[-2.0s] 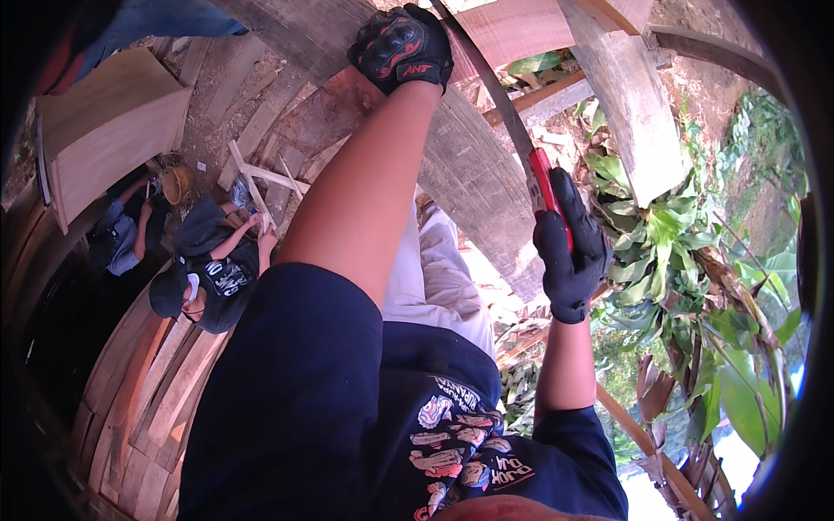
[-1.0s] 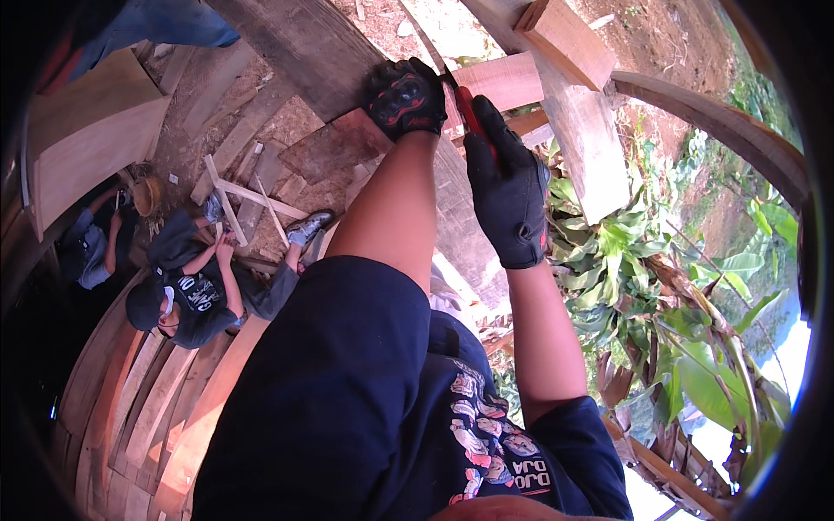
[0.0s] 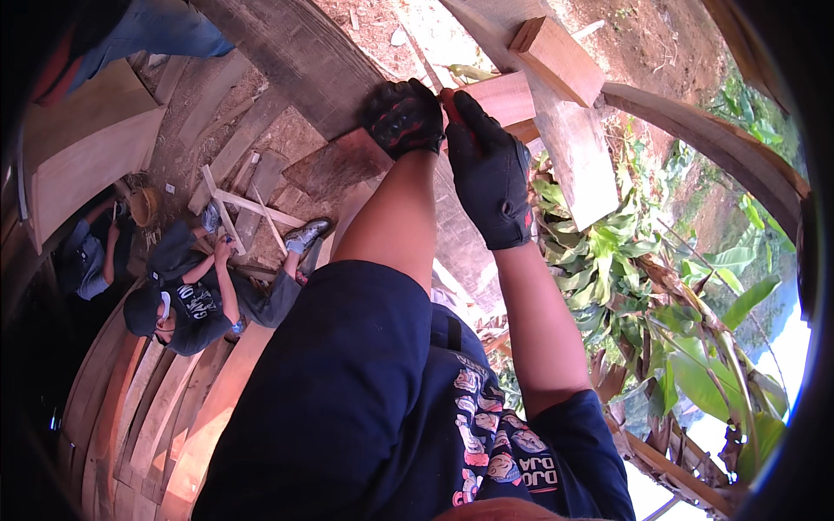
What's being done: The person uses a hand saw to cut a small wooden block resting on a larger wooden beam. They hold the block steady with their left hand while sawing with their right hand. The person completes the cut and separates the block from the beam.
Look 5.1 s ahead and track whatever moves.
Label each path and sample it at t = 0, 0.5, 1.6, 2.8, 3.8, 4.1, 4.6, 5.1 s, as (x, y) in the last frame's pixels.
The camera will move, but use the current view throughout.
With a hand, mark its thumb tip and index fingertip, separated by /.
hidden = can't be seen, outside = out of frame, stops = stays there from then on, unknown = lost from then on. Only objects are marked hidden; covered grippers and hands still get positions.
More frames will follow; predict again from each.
red-handled hand saw: (442, 89) (436, 88) (481, 137) (558, 338) (506, 328) (495, 316) (477, 135) (450, 71)
flat reddish wooden plank: (433, 120) (432, 121) (430, 127) (425, 99) (413, 114) (417, 122) stops
left hand: (412, 82)/(398, 93) (412, 81)/(400, 95) (413, 93)/(405, 99) (414, 77)/(391, 81) (408, 139)/(393, 112) (406, 134)/(407, 109) (428, 129)/(415, 102) (425, 132)/(415, 113)
right hand: (455, 134)/(458, 100) (452, 124)/(457, 94) (513, 205)/(524, 160) (534, 400)/(564, 375) (489, 392)/(521, 361) (476, 387)/(513, 354) (492, 206)/(518, 164) (463, 101)/(478, 80)

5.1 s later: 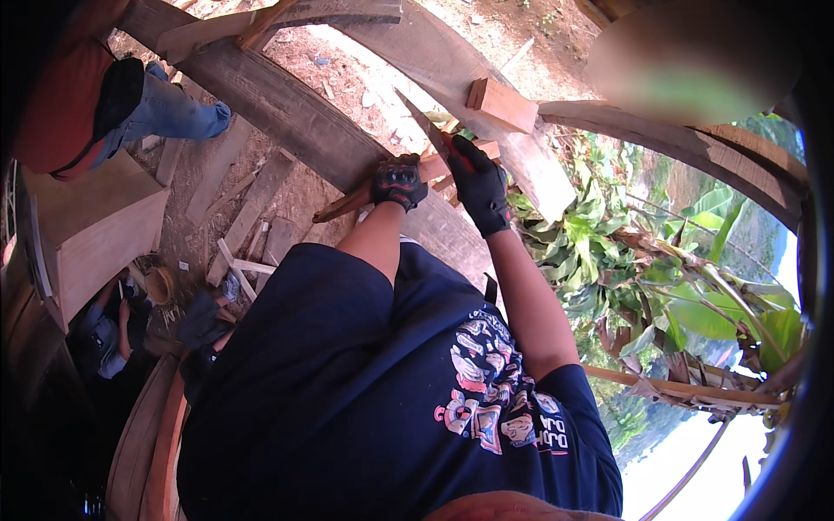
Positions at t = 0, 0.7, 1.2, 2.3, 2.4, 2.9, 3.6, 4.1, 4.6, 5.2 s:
red-handled hand saw: (439, 139) (439, 148) (504, 287) (432, 143) (437, 148) (424, 141) (421, 135) (447, 156) (474, 190) (440, 153)
right hand: (452, 159)/(457, 141) (456, 166)/(454, 148) (525, 343)/(525, 321) (450, 161)/(449, 143) (455, 171)/(454, 150) (448, 156)/(440, 141) (445, 144)/(442, 134) (467, 168)/(464, 153) (503, 223)/(491, 192) (470, 181)/(459, 160)

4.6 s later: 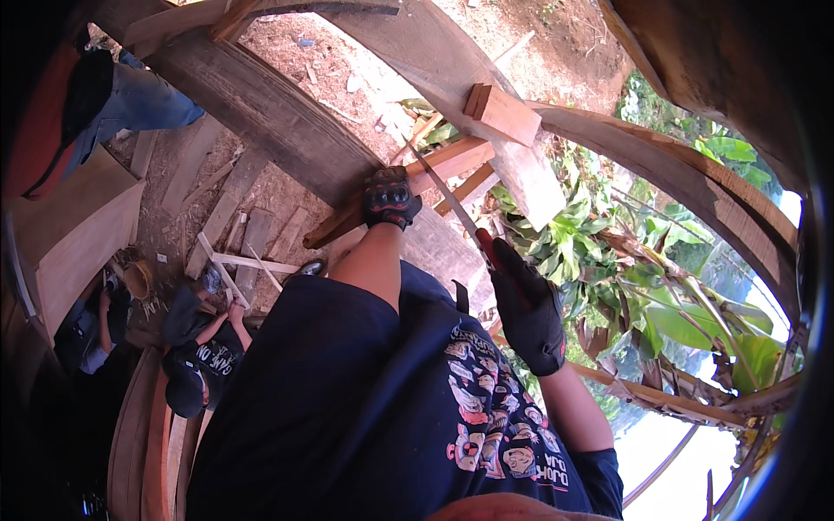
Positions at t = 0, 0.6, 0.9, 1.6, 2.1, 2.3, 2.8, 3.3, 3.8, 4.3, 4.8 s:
red-handled hand saw: (472, 229) (436, 178) (447, 190) (472, 251) (434, 174) (441, 172) (441, 184) (456, 226) (442, 200) (466, 231) (446, 193)
flat reddish wooden plank: (407, 182) (406, 185) (407, 187) (406, 182) (399, 179) (394, 172) (391, 168) stops
left hand: (414, 194)/(399, 178) (413, 196)/(400, 178) (415, 198)/(402, 182) (409, 193)/(397, 179) (408, 186)/(396, 173) (408, 177)/(393, 164) (406, 175)/(390, 156) stops
right hand: (500, 268)/(489, 234) (466, 213)/(456, 187) (479, 217)/(469, 195) (492, 296)/(491, 265) (455, 206)/(456, 182) (459, 204)/(462, 181) (450, 214)/(453, 193) (467, 257)/(470, 240) (453, 228)/(456, 209) (480, 260)/(484, 241) (461, 226)/(463, 205)

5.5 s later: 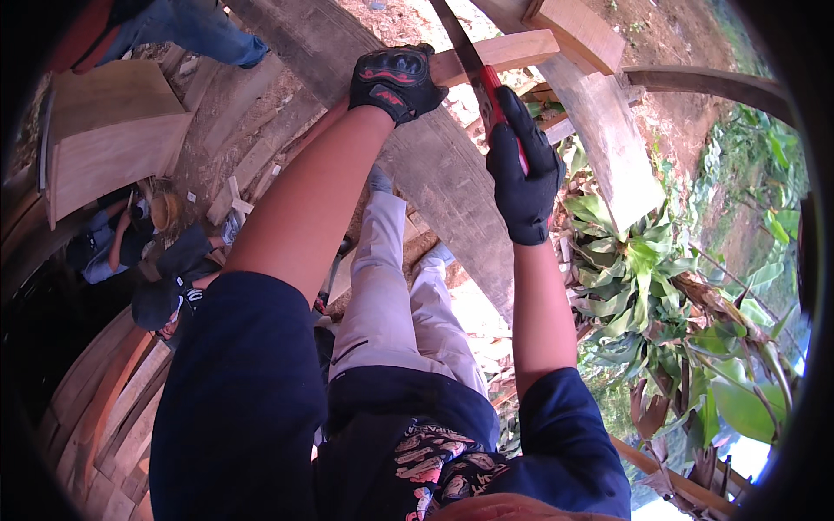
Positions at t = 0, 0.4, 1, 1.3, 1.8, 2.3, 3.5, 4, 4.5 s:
red-handled hand saw: (477, 74) (500, 135) (504, 166) (466, 40) (504, 163) (493, 117) (500, 166) (471, 55) (498, 217)
right hand: (498, 134)/(502, 102) (517, 198)/(522, 165) (518, 235)/(521, 200) (484, 108)/(485, 67) (519, 230)/(525, 196) (509, 189)/(516, 153) (508, 229)/(516, 196) (478, 111)/(485, 71) (508, 278)/(515, 253)

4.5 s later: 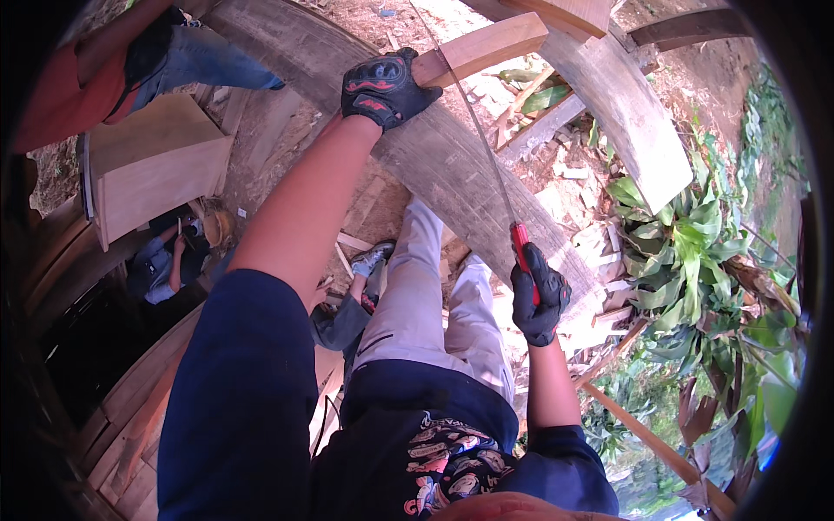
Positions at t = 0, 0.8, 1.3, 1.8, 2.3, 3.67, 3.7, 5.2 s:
red-handled hand saw: (508, 208) (481, 102) (451, 57) (459, 66) (433, 35) (456, 128) (478, 162) (387, 52)
flat reddish wooden plank: (414, 76) (430, 82) (456, 86) (441, 107) (448, 108) (435, 117) (430, 115) (433, 129)
left hand: (436, 90)/(409, 67) (442, 91)/(426, 73) (453, 100)/(448, 85) (450, 109)/(450, 102) (449, 108)/(445, 100) (442, 137)/(426, 97) (436, 134)/(420, 94) (440, 143)/(428, 96)
right hand: (524, 272)/(528, 244) (517, 178)/(521, 134) (516, 100)/(500, 63) (490, 113)/(493, 79) (462, 50)/(463, 30) (510, 306)/(544, 205) (522, 338)/(560, 241) (398, 63)/(418, 51)

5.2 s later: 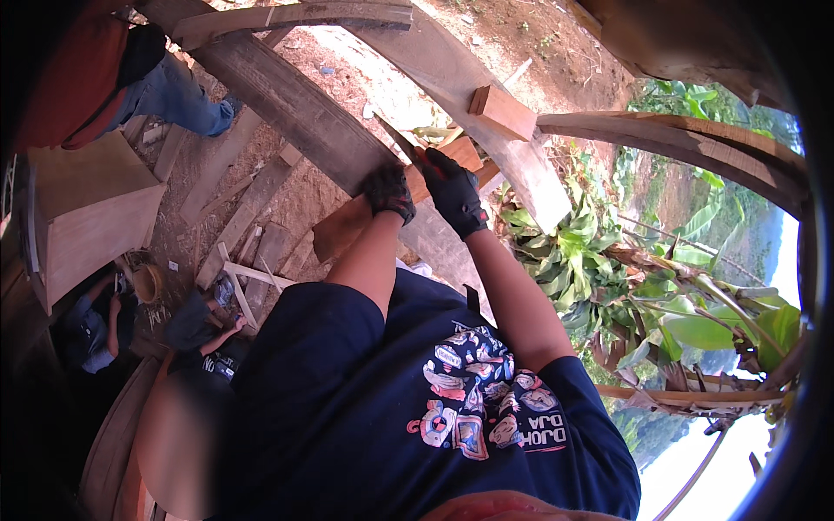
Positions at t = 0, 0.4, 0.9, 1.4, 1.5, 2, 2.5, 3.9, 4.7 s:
red-handled hand saw: (412, 152) (423, 171) (479, 228) (417, 153) (417, 155) (419, 167) (484, 265) (529, 456) (542, 304)
flat reddish wooden plank: (401, 193) (400, 192) (395, 186) (398, 189) (398, 190) (395, 190) (392, 184) (382, 193) (389, 180)
left hand: (407, 204)/(397, 167) (411, 200)/(393, 165) (405, 201)/(386, 164) (410, 204)/(394, 168) (410, 202)/(392, 166) (409, 201)/(389, 167) (405, 201)/(382, 160) (384, 219)/(355, 174) (393, 211)/(371, 165)
right hand: (426, 165)/(428, 153) (443, 201)/(437, 180) (500, 277)/(499, 246) (435, 170)/(430, 153) (434, 172)/(431, 156) (436, 193)/(430, 173) (502, 314)/(501, 289) (543, 496)/(558, 441) (553, 334)/(553, 317)

